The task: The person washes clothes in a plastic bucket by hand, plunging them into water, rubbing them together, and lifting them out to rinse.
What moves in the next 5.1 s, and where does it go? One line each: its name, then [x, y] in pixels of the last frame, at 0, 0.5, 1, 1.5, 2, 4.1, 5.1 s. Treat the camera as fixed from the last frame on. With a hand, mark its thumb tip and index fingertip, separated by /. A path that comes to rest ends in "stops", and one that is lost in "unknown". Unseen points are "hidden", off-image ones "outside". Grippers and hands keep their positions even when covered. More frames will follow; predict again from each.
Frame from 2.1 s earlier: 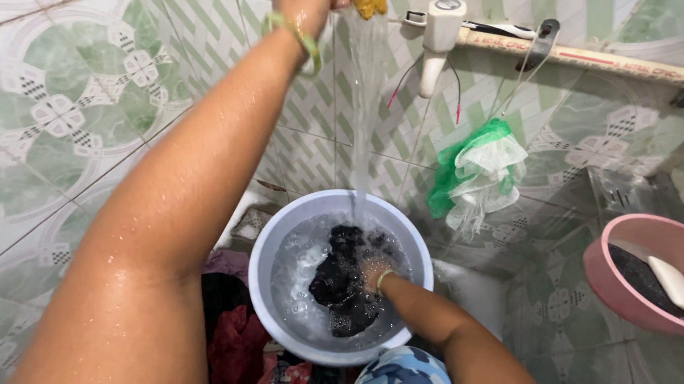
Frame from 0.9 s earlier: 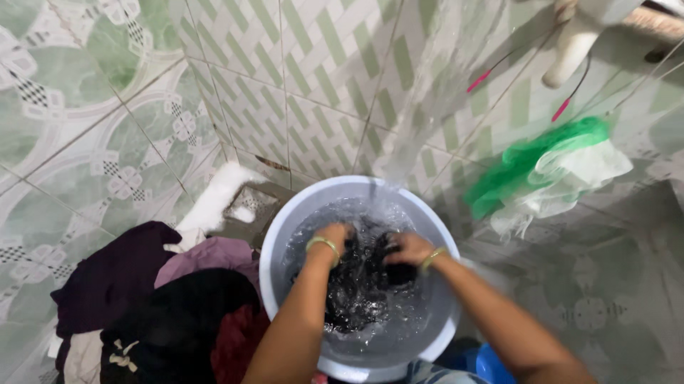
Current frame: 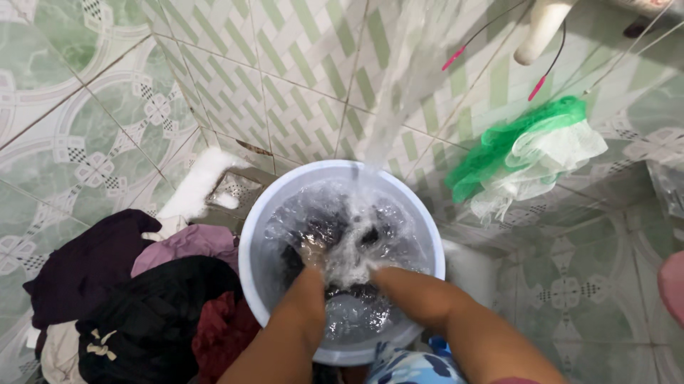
left hand: [322, 258]/[322, 243] [316, 233]/[312, 208] [326, 259]/[322, 249] [301, 197]/[297, 191] [325, 244]/[328, 238] [257, 177]/[262, 178] [323, 222]/[322, 214]
right hand: [341, 276]/[345, 267] [381, 225]/[367, 202] [349, 269]/[346, 250] [366, 229]/[358, 224] [356, 258]/[349, 240] [438, 190]/[453, 156] [347, 246]/[340, 250]

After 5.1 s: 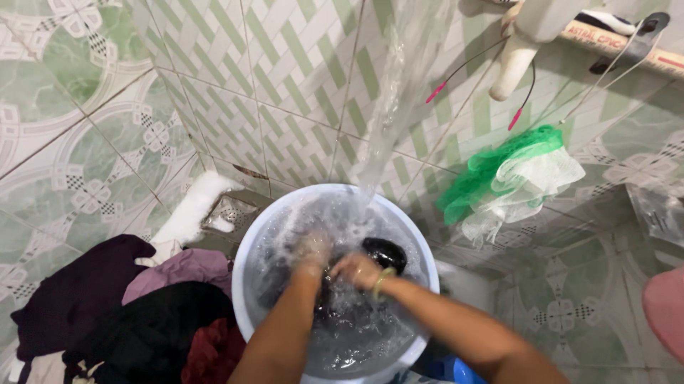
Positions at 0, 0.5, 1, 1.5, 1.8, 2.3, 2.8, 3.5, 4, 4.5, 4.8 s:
black garment: [344, 283] [335, 287] [353, 285] [354, 279] [355, 283] [338, 309] [349, 294] [341, 309] [341, 298] [339, 281] [320, 348]
left hand: [321, 248]/[320, 240] [322, 304]/[313, 258] [326, 296]/[319, 277] [318, 258]/[306, 251] [329, 274]/[327, 259] [327, 295]/[322, 288] [326, 250]/[319, 242] [323, 278]/[319, 271] [306, 271]/[305, 270] [240, 239]/[245, 235] [183, 367]/[183, 341]
right hand: [344, 273]/[337, 276] [352, 280]/[360, 253] [327, 311]/[328, 298] [381, 250]/[368, 253] [364, 299]/[370, 294] [350, 321]/[347, 316] [375, 254]/[371, 246] [344, 288]/[345, 265] [366, 273]/[360, 254] [437, 282]/[421, 250] [436, 286]/[412, 274]

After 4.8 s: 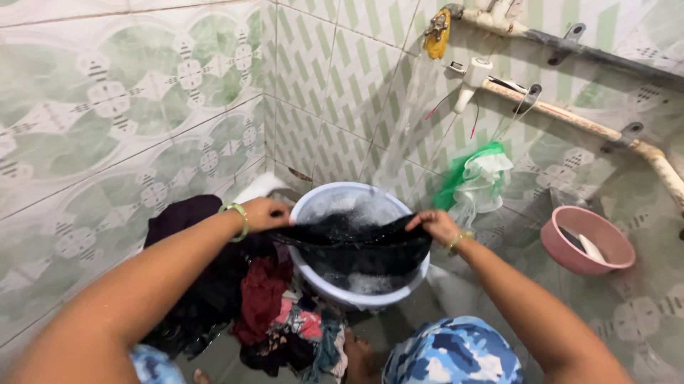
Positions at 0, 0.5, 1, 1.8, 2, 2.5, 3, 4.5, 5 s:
black garment: [353, 245] [329, 262] [331, 265] [183, 250] [212, 237] [354, 172] [349, 220] [267, 229] [118, 238]
left hand: [288, 223]/[285, 217] [263, 234]/[263, 233] [303, 285]/[308, 237] [73, 191]/[70, 187] [106, 214]/[97, 226] [286, 233]/[280, 243] [266, 269]/[262, 259] [245, 204]/[227, 175] [114, 206]/[72, 172]
right hand: [424, 229]/[411, 222] [360, 269]/[349, 250] [312, 246]/[307, 233] [249, 252]/[252, 258] [291, 256]/[281, 238] [368, 117]/[374, 99] [342, 260]/[332, 225] [351, 167]/[383, 128] [352, 169]/[376, 137]

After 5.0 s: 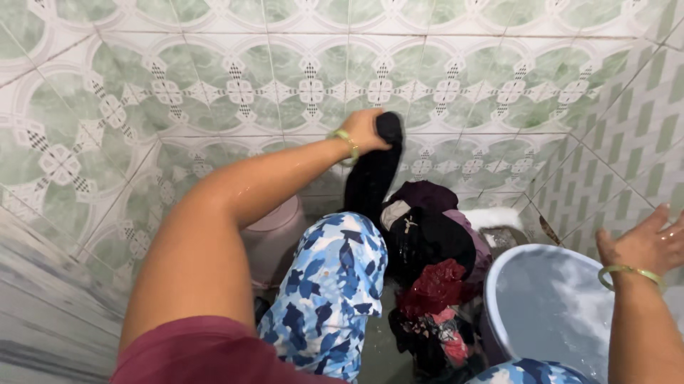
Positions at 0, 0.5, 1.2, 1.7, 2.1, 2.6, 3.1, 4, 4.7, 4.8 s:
black garment: [374, 171] [264, 215] [263, 208] [263, 208] [263, 208] [263, 208] hidden hidden hidden hidden
dark red garment: [436, 288] [436, 288] [436, 288] [436, 288] [454, 275] [574, 255] [561, 297] [573, 305] [562, 324] [547, 329]
left hand: [389, 147]/[383, 117] [219, 207]/[206, 216] [409, 174]/[409, 154] [442, 296]/[428, 262] [448, 280]/[442, 267] [576, 245]/[574, 222] [574, 329]/[574, 288] [583, 274]/[594, 263] [575, 324]/[571, 316] [570, 320]/[565, 313]
right hand: [601, 232]/[671, 216] [630, 266]/outside [578, 297]/[609, 259] [559, 321]/[574, 283] [543, 325]/[550, 289] [559, 281]/[565, 272] [666, 360]/[674, 350] [576, 333]/[577, 323] [557, 334]/[574, 327] [548, 337]/[550, 329]

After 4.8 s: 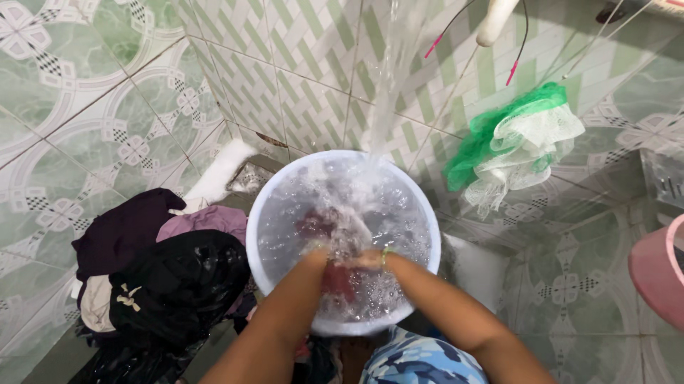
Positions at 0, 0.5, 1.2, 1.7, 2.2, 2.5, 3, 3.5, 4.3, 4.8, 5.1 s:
dark red garment: [333, 254] [335, 243] [344, 231] [345, 214] [353, 211] [344, 220] [336, 229] [331, 229] [311, 258] [331, 207] [289, 81]
left hand: [342, 227]/[336, 221] [292, 189]/[281, 187] [351, 247]/[343, 237] [312, 195]/[296, 179] [341, 222]/[337, 207] [333, 227]/[329, 219] [330, 213]/[331, 207] [343, 235]/[334, 227] [319, 279]/[321, 270] [228, 123]/[257, 109] outside
right hand: [337, 266]/[338, 247] [381, 216]/[378, 201] [358, 247]/[360, 248] [375, 201]/[390, 184] [352, 234]/[363, 212] [364, 230]/[360, 217] [364, 221]/[364, 214] [368, 241]/[365, 205] [390, 246]/[389, 234] [459, 101]/[431, 89] outside

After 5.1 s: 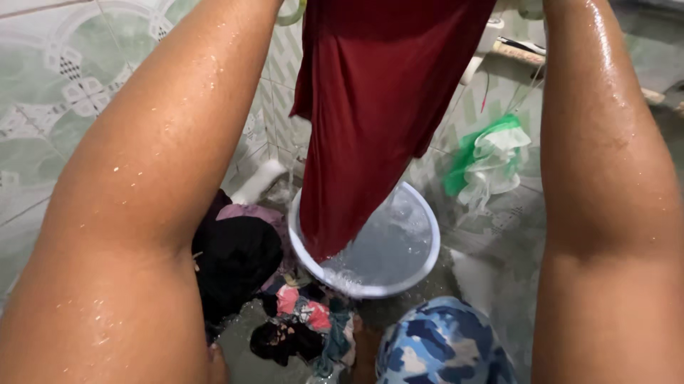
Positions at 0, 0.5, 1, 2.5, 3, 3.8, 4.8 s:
dark red garment: [369, 107] [356, 232] [358, 235] [381, 154] [351, 233] [364, 223] [359, 227]
left hand: [315, 40]/[328, 27] [329, 242]/[342, 217] [353, 260]/[353, 246] unknown
right hand: [482, 39]/[484, 6] [389, 232]/[380, 202] [371, 259]/[360, 237] [496, 77]/[488, 48] [377, 272]/[367, 236] [379, 233]/[384, 215] [377, 249]/[378, 245]

